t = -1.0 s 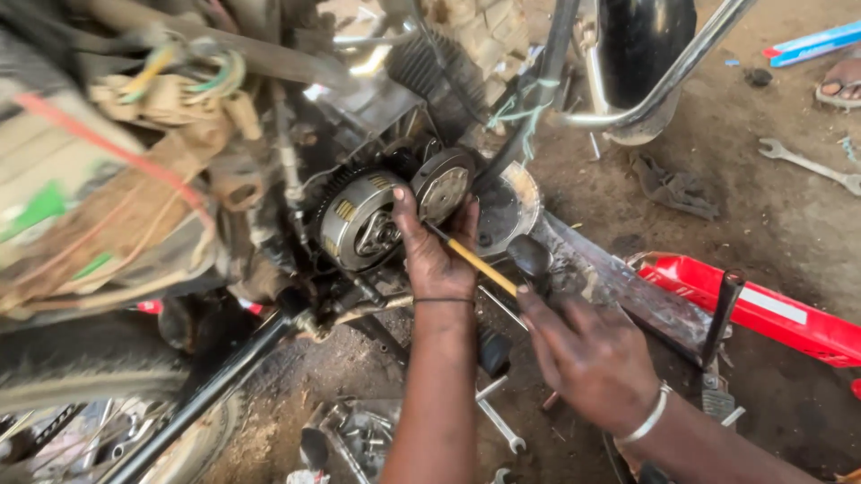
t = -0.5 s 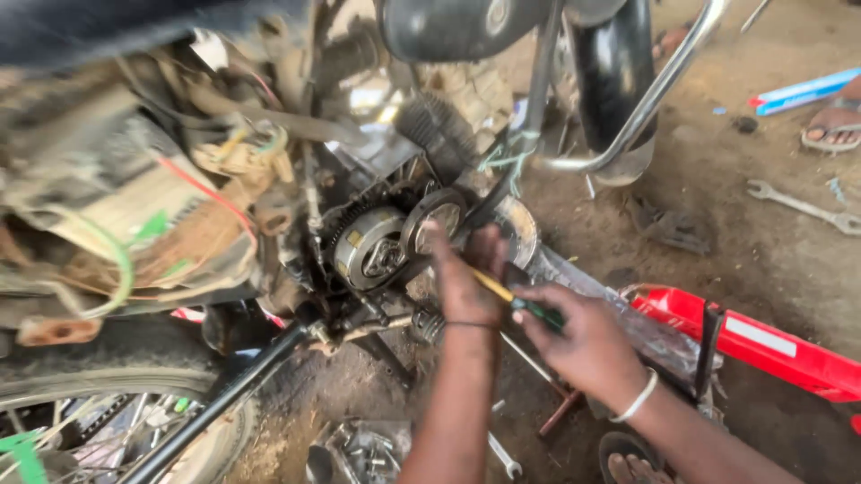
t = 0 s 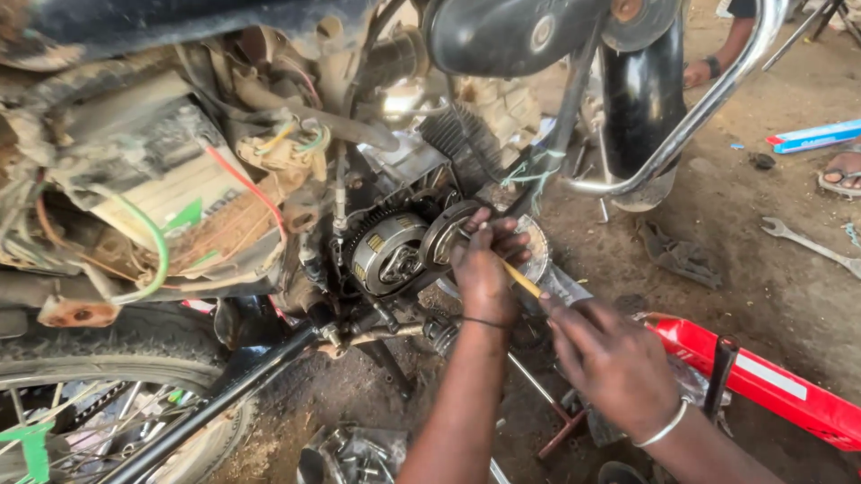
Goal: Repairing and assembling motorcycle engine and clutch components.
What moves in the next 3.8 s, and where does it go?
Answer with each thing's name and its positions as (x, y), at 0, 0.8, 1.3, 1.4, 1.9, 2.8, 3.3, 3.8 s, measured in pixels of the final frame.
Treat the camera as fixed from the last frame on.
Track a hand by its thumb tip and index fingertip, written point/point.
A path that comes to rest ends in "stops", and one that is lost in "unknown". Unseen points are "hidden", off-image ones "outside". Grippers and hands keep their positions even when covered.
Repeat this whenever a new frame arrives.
yellow-shafted screwdriver with dark green handle: (525, 282) (513, 280) (524, 283) (528, 296) (521, 299) (519, 303) (530, 332) (540, 464)
left hand: (482, 227)/(487, 214) (414, 241)/(432, 242) (429, 239)/(438, 238) (430, 245)/(470, 241) (482, 268)/(483, 248) (419, 245)/(451, 231) (426, 237)/(439, 225) (414, 238)/(436, 231)
right hand: (555, 331)/(544, 301) (554, 334)/(534, 295) (549, 314)/(544, 293) (549, 333)/(544, 304) (553, 344)/(542, 309) (547, 345)/(542, 317) (559, 382)/(556, 348) outside/(557, 458)

